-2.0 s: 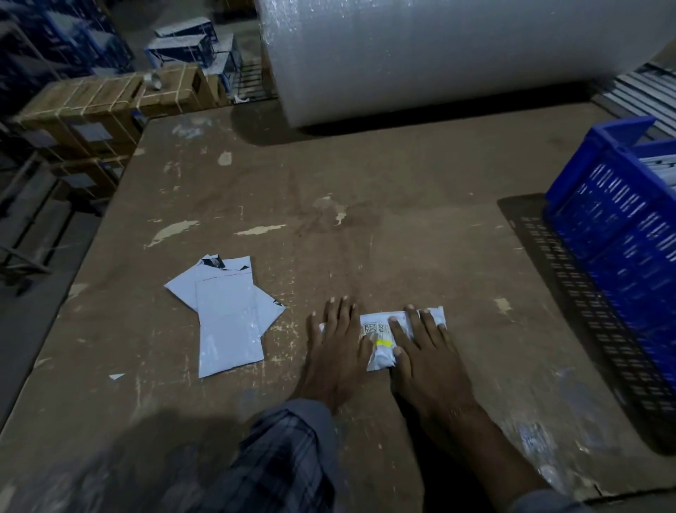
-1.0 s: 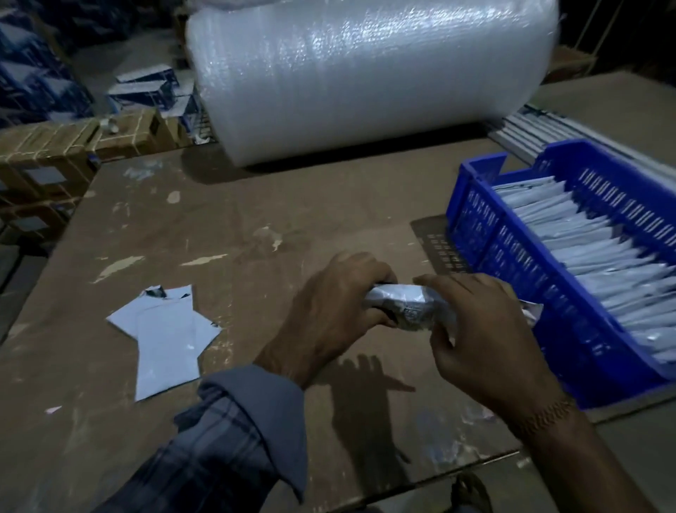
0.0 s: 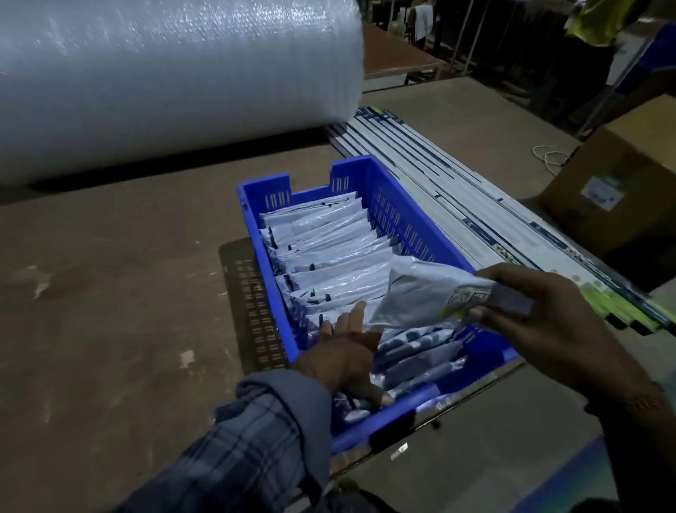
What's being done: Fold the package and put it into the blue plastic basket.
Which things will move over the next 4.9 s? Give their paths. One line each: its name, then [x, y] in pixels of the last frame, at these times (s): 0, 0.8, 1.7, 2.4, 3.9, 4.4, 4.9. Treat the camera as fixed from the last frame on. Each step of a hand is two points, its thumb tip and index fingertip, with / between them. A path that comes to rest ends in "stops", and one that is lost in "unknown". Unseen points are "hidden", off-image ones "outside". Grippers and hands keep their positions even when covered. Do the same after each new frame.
white plastic mailer package: [449, 296] [400, 365] [382, 370] [379, 379] hidden hidden hidden
white plastic mailer package: hidden hidden hidden hidden outside [48, 420] [90, 424]
left hand: [381, 401]/[384, 318] [352, 336]/[375, 301] [370, 399]/[368, 297] [328, 341]/[352, 299] outside outside outside
right hand: [472, 314]/[470, 293] [433, 358]/[416, 340] [400, 349]/[391, 338] [407, 353]/[389, 332] outside [4, 415]/outside outside/[28, 428]

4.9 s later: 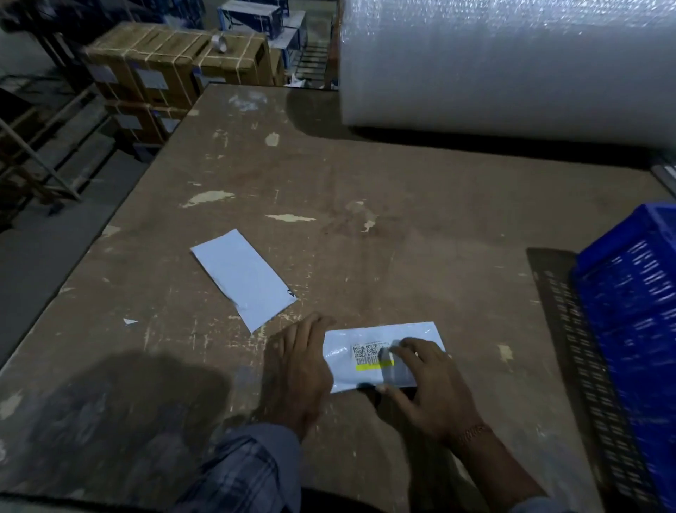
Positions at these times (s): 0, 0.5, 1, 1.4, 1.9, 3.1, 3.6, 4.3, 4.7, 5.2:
white plastic mailer package: [378, 356] [380, 356] [380, 356] [377, 359] [376, 357] [385, 388] [384, 392] outside outside outside
left hand: [314, 359]/[324, 320] [358, 347]/[352, 317] [360, 346]/[352, 313] [362, 353]/[356, 320] [360, 374]/[352, 341] [371, 377]/[367, 341] [374, 385]/[367, 376] outside outside outside
right hand: [387, 380]/[394, 352] [390, 351]/[386, 320] [390, 365]/[386, 332] [385, 376]/[386, 338] [402, 361]/[418, 334] [401, 388]/[404, 351] [404, 405]/[404, 372] outside outside outside

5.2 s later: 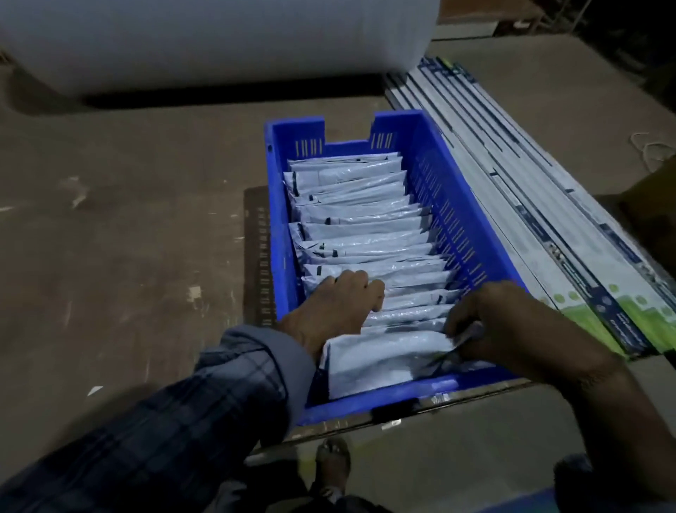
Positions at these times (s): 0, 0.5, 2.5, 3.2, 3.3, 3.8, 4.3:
white plastic mailer package: [396, 358] [377, 365] hidden hidden hidden hidden hidden
white plastic mailer package: hidden hidden outside outside outside [31, 333] [47, 331]
left hand: [353, 310]/[373, 302] [382, 330]/[380, 302] outside outside outside outside outside
right hand: [457, 361]/[445, 342] [416, 364]/[410, 343] outside outside outside [44, 316]/[57, 299] outside

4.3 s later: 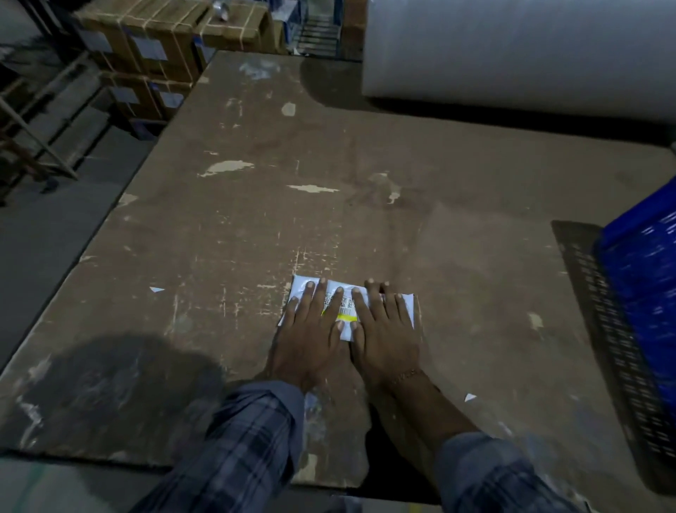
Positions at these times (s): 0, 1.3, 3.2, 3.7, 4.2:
white plastic mailer package: [349, 311] [357, 317] outside outside outside
left hand: [336, 320]/[332, 291] [344, 318]/[300, 280] outside outside outside
right hand: [359, 324]/[361, 293] [381, 339]/[382, 297] outside outside outside

